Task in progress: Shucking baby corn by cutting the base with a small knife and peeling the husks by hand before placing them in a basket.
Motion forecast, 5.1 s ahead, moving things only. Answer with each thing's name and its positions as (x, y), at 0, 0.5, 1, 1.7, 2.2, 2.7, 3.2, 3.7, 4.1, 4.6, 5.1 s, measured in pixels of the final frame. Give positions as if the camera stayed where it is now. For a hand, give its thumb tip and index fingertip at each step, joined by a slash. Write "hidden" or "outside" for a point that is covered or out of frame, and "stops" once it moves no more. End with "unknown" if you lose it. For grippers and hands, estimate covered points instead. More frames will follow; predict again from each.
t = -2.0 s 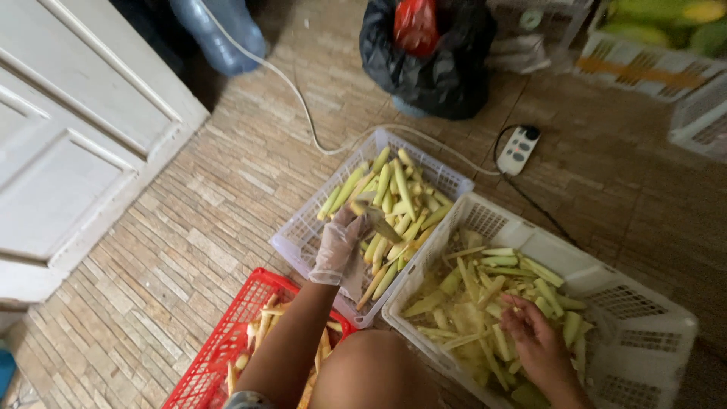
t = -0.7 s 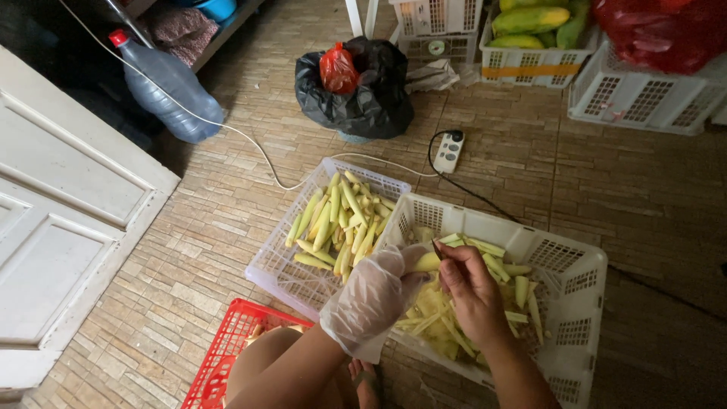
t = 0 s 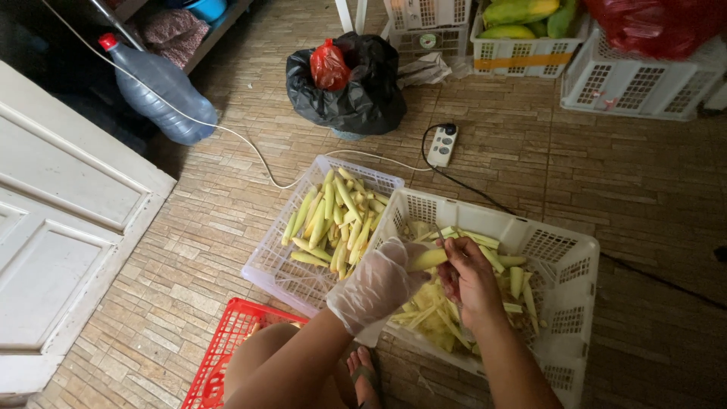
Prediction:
pale green baby corn ear: (425, 260) (404, 242) (421, 255) (417, 256) (391, 237) (410, 240) (413, 238) (417, 241) (427, 248) (413, 238) (418, 240)
small knife: (443, 240) (475, 261) (456, 256) (476, 244) (485, 254) (433, 249) (429, 252) (428, 251) (432, 253) (436, 260) (432, 251)
left hand: (438, 278)/(431, 253) (416, 235)/(420, 214) (422, 246)/(427, 230) (422, 244)/(424, 223) (409, 245)/(396, 223) (410, 257)/(405, 235) (414, 258)/(403, 240) (419, 263)/(411, 242) (417, 262)/(421, 247) (420, 258)/(407, 240) (416, 258)/(411, 244)
right hand: (450, 240)/(445, 252) (474, 268)/(476, 275) (425, 269)/(439, 246) (450, 253)/(453, 255) (465, 273)/(484, 249) (442, 260)/(444, 220) (441, 262)/(446, 220) (440, 260)/(448, 222) (441, 263)/(453, 229) (445, 259)/(446, 218) (443, 259)/(447, 218)

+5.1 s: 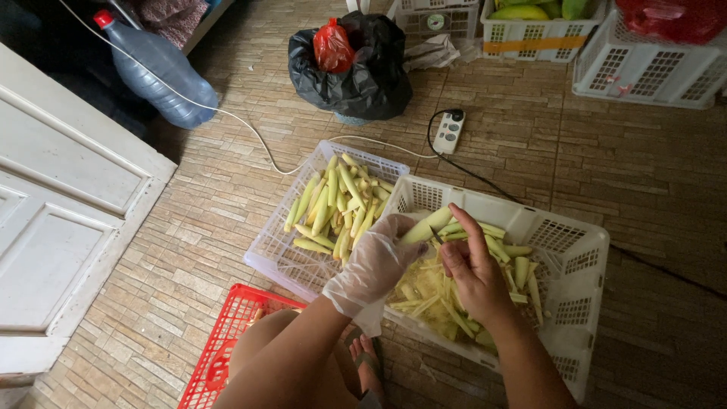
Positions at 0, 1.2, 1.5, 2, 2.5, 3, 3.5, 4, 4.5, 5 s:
pale green baby corn ear: (424, 228) (420, 225) (430, 233) (436, 260) (421, 231) (421, 226) (405, 216) (427, 232) (427, 241) (435, 241)
small knife: (438, 240) (440, 245) (441, 241) (452, 250) (448, 259) (447, 272) (428, 260) (442, 257) (456, 255) (475, 252)
left hand: (422, 247)/(416, 232) (426, 243)/(417, 230) (423, 249)/(420, 239) (427, 246)/(441, 277) (419, 237)/(424, 219) (417, 240)/(425, 216) (405, 229)/(408, 204) (438, 247)/(440, 230) (412, 232)/(418, 221) (422, 245)/(435, 227)
right hand: (450, 248)/(454, 206) (450, 245)/(449, 207) (452, 245)/(454, 211) (469, 257)/(475, 202) (459, 244)/(441, 219) (451, 250)/(433, 220) (436, 255)/(432, 214) (430, 260)/(429, 252) (436, 255)/(453, 276) (447, 246)/(454, 270)

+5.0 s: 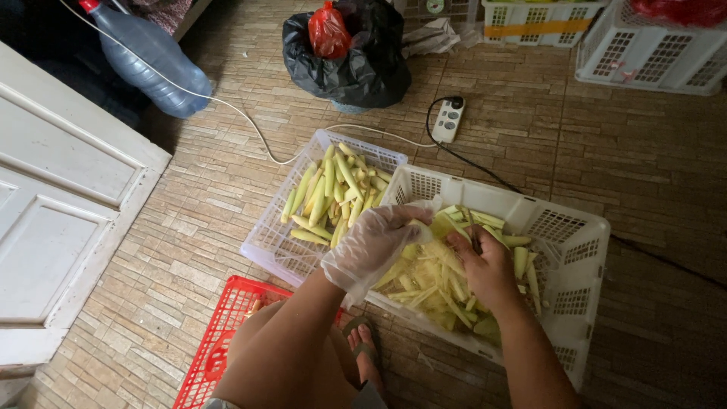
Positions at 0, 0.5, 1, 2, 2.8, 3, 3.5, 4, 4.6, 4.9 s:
pale green baby corn ear: (434, 231) (421, 227) (431, 238) (429, 238) (428, 238) (431, 223) (451, 214) (455, 217) (449, 208) (458, 217)
small knife: (475, 241) (502, 230) (463, 250) (465, 244) (479, 244) (496, 242) (479, 246) hidden hidden hidden
left hand: (420, 234)/(434, 216) (403, 229)/(420, 207) (419, 244)/(438, 220) (418, 236)/(432, 222) (405, 228)/(420, 209) (401, 223)/(411, 202) (425, 229)/(420, 216) (430, 226)/(427, 218) (417, 209)/(418, 216) (416, 210)/(417, 219)
right hand: (446, 235)/(454, 260) (488, 229)/(499, 237) (431, 246)/(439, 238) (439, 243)/(443, 242) (455, 242)/(456, 247) (475, 232)/(469, 221) (465, 231)/(460, 233) (462, 231)/(458, 241) (465, 234)/(469, 233) (480, 219)/(479, 221)

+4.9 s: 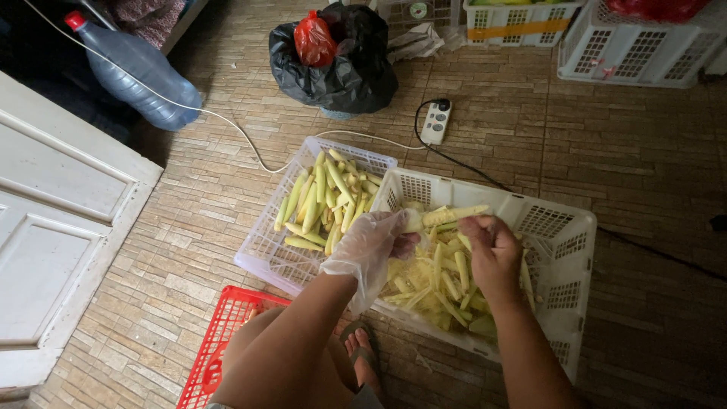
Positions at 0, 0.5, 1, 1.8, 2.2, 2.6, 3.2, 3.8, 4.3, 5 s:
pale green baby corn ear: (448, 216) (444, 216) (443, 218) (445, 219) (450, 220) (440, 221) (274, 195) hidden hidden hidden
yellowish baby corn ear: hidden hidden hidden hidden hidden hidden hidden hidden (321, 235) (359, 170)
small knife: hidden (520, 228) (500, 229) (469, 237) (470, 239) (479, 241) (480, 245) (472, 280) (437, 268) (360, 244)
left hand: (407, 211)/(408, 220) (409, 212)/(409, 226) (403, 211)/(408, 229) (407, 211)/(414, 231) (410, 212)/(417, 229) (418, 224)/(415, 222) (255, 206)/(254, 207) (252, 268)/(255, 284) (317, 246)/(316, 251) (370, 192)/(370, 175)
right hand: (469, 218)/(468, 219) (489, 213)/(492, 212) (470, 231)/(483, 201) (437, 235)/(439, 229) (443, 232)/(451, 231) (447, 232)/(461, 212) (465, 251)/(474, 239) (461, 286)/(468, 276) (457, 283)/(458, 275) (343, 263)/(353, 239)

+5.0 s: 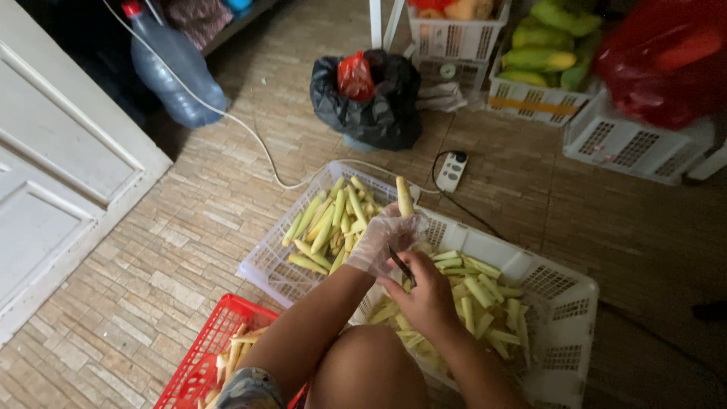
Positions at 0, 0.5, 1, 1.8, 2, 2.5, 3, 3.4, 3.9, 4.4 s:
yellowish baby corn ear: (404, 200) (436, 195) (476, 228) (466, 237) (469, 240) (470, 252) (463, 244) (473, 255) (475, 261) (467, 259)
small knife: (402, 267) (426, 282) (526, 249) (484, 246) (480, 247) (496, 246) (513, 256) (529, 264) (520, 273) (529, 256)
left hand: (413, 222)/(412, 206) (452, 213)/(448, 204) (478, 255)/(479, 217) (465, 250)/(467, 232) (466, 250)/(466, 233) (471, 262)/(480, 247) (457, 239)/(469, 226) (468, 250)/(481, 242) (475, 264)/(486, 253) (473, 257)/(480, 247)
right hand: (382, 283)/(396, 261) (412, 288)/(413, 278) (499, 243)/(494, 230) (491, 260)/(483, 226) (488, 261)/(476, 233) (500, 252)/(489, 250) (530, 247)/(530, 216) (493, 266)/(496, 246) (490, 263)/(488, 261) (499, 259)/(494, 260)

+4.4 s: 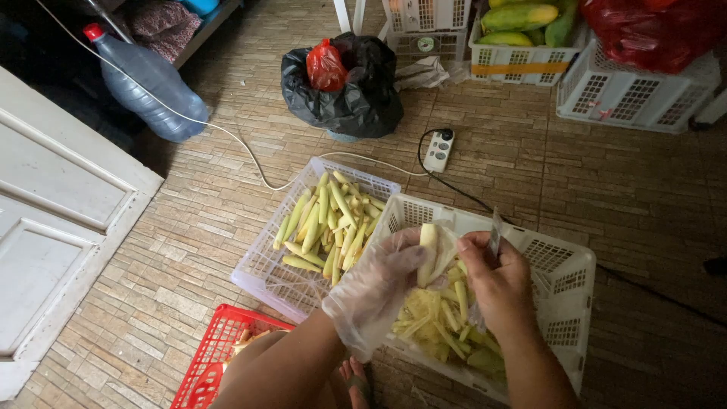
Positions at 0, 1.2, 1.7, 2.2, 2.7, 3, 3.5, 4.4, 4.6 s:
yellowish baby corn ear: (427, 253) (418, 241) (410, 221) (407, 245) (416, 239) (414, 237) stops
small knife: (494, 242) (471, 246) (457, 242) (467, 252) (460, 248) (477, 245) (482, 246) (436, 245) (435, 245)
left hand: (428, 252)/(438, 239) (425, 249)/(411, 219) (402, 219)/(396, 222) (410, 247)/(402, 237) (424, 249)/(411, 234) (420, 248)/(404, 232) (422, 248)/(402, 228) (427, 248)/(411, 230) (424, 251)/(411, 231)
right hand: (463, 249)/(459, 250) (454, 265)/(467, 233) (455, 252)/(451, 225) (429, 258)/(440, 238) (433, 266)/(457, 222) (433, 262)/(471, 211) (436, 256)/(463, 216) (447, 256)/(444, 214) (446, 258)/(444, 214)

